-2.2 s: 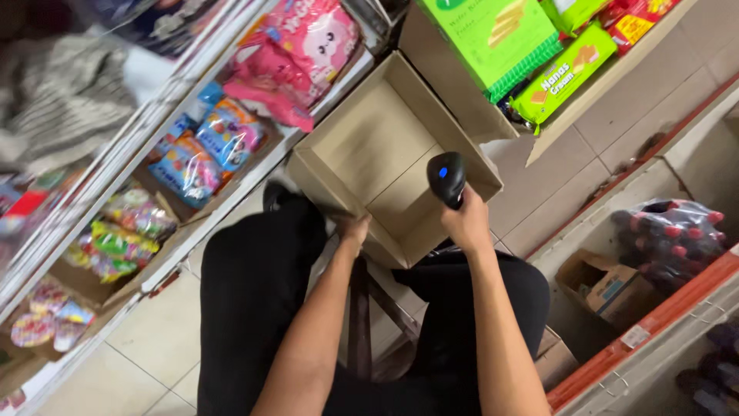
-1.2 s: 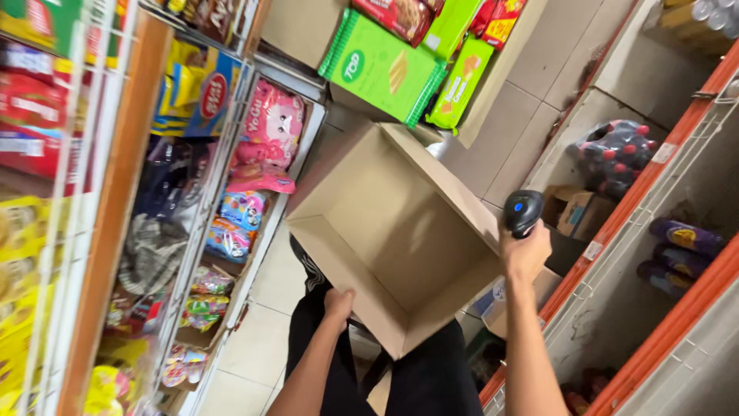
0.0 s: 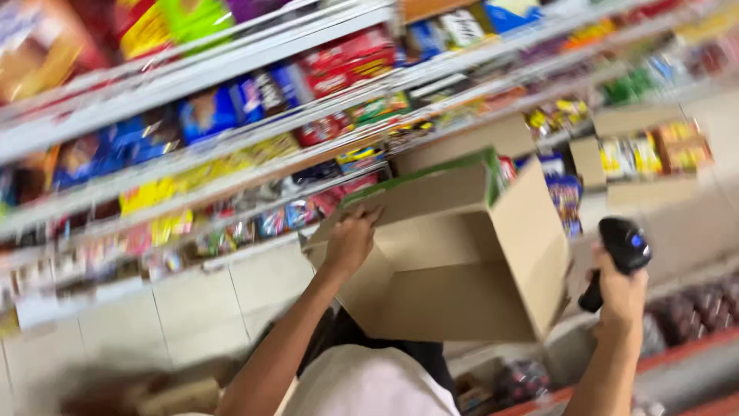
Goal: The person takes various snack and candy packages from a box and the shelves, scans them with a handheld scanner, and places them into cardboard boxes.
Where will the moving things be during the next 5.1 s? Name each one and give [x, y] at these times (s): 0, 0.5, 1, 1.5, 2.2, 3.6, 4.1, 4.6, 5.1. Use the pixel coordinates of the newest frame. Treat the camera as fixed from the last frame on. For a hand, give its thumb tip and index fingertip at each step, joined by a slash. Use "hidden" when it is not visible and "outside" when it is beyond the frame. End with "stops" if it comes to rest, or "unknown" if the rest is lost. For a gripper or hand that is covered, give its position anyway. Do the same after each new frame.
black handheld barcode scanner: [620, 252] [461, 247] [306, 269] [231, 302] [223, 401] [238, 382] [236, 381] [231, 384] [222, 387]
white and green cardboard box: [445, 248] [367, 323] outside outside outside outside outside outside outside
left hand: [370, 231]/[383, 208] [297, 330]/[297, 301] outside outside outside outside outside outside outside
right hand: [594, 254]/[599, 250] [455, 263]/[453, 252] [306, 294]/[313, 283] [245, 323]/[241, 296] [240, 411]/[243, 397] [252, 385]/[240, 372] [252, 386]/[239, 371] [245, 389]/[242, 377] [238, 393]/[240, 382]

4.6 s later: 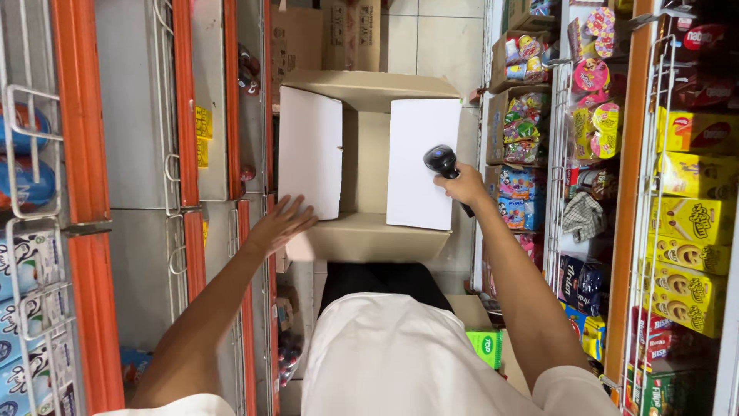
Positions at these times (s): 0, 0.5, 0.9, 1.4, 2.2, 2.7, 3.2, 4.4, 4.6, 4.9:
black handheld barcode scanner: [443, 165] [452, 164] [471, 163] [494, 138] [497, 58] [464, 126] [464, 131] outside outside outside
white and green cardboard box: [367, 162] [371, 163] [372, 152] [371, 147] [373, 141] [369, 155] [368, 145] [401, 14] [391, 33] [372, 32]
left hand: [287, 229]/[317, 213] [284, 235]/[305, 222] [309, 199]/[265, 178] [354, 202]/[352, 169] [383, 210]/[376, 167] [363, 207]/[319, 178] [307, 180]/[280, 165] [410, 84]/[393, 100] [407, 96]/[397, 113] [397, 88]/[389, 108]
right hand: [436, 180]/[442, 174] [442, 180]/[446, 179] [460, 174]/[457, 167] [479, 139]/[479, 137] [485, 58]/[480, 63] [446, 143]/[466, 126] [446, 138]/[458, 139] outside outside outside

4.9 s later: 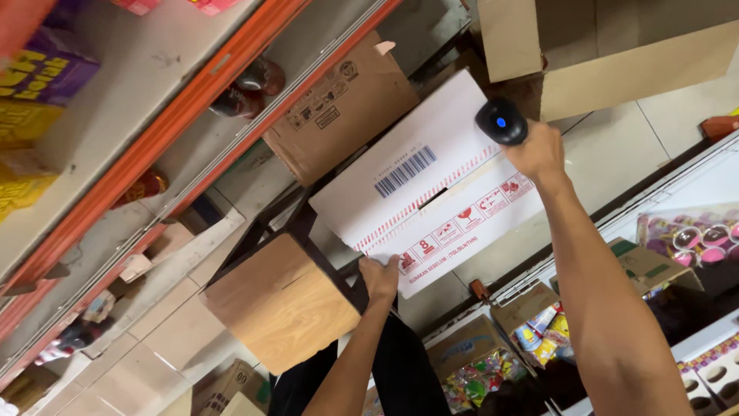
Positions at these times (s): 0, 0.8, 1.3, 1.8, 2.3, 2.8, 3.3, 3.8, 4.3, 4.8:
black handheld barcode scanner: [501, 122] [522, 240] [497, 221] [500, 225] [426, 303] [313, 356] [305, 371] outside outside outside
white and green cardboard box: [431, 191] [446, 179] [445, 173] [447, 174] [376, 271] stops
wooden stool with dark legs: [281, 303] [281, 303] [281, 303] [281, 303] [280, 307] [283, 279] [283, 280] [248, 346] [227, 371] [225, 376]
left hand: [398, 258]/[373, 260] [406, 245]/[379, 241] [385, 237]/[370, 234] [380, 230]/[350, 235] [326, 313]/[331, 275] [248, 268]/[258, 242] [240, 282]/[247, 257] [201, 349]/[213, 321] [210, 371]/[219, 347] [210, 371]/[220, 349]
right hand: [498, 138]/[511, 131] [499, 233]/[509, 228] [476, 221]/[482, 219] [479, 224]/[484, 222] [405, 306]/[406, 309] [296, 364]/[297, 352] [285, 376]/[284, 368] outside outside outside

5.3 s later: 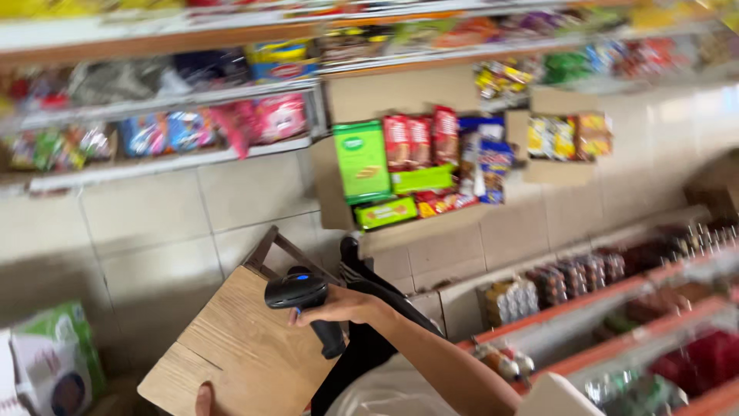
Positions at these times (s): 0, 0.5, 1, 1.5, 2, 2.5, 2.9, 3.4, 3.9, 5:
black handheld barcode scanner: [300, 297] [479, 319] [676, 329] outside outside outside outside outside outside [642, 146]
wooden stool with dark legs: [242, 352] [322, 326] [441, 318] [568, 315] [654, 292] [718, 246] outside [684, 147] [623, 137] [652, 140]
left hand: [195, 346]/[186, 334] [310, 300]/[281, 275] [456, 337]/[415, 320] [728, 326]/[676, 292] outside outside outside outside/[736, 111] [665, 115]/[650, 117] [528, 168]/[519, 167]
right hand: [300, 327]/[293, 324] [473, 348]/[460, 341] [677, 350]/[641, 334] outside outside outside outside outside [736, 110]/[731, 108] [633, 151]/[633, 147]

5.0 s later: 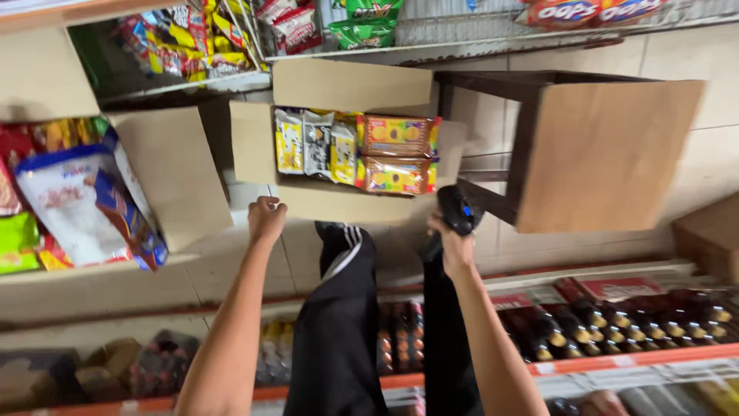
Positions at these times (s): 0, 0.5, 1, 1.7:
black handheld barcode scanner: [455, 213] [459, 163] [457, 162] [427, 176]
small cardboard box of yellow and orange snack packs: [352, 148] [357, 150] [343, 152] [334, 168]
left hand: [282, 205]/[276, 199] [260, 159]/[223, 142] [247, 172]/[236, 165] [252, 198]/[249, 199]
right hand: [431, 220]/[440, 209] [441, 170]/[448, 163] [441, 175]/[442, 167] [417, 190]/[427, 193]

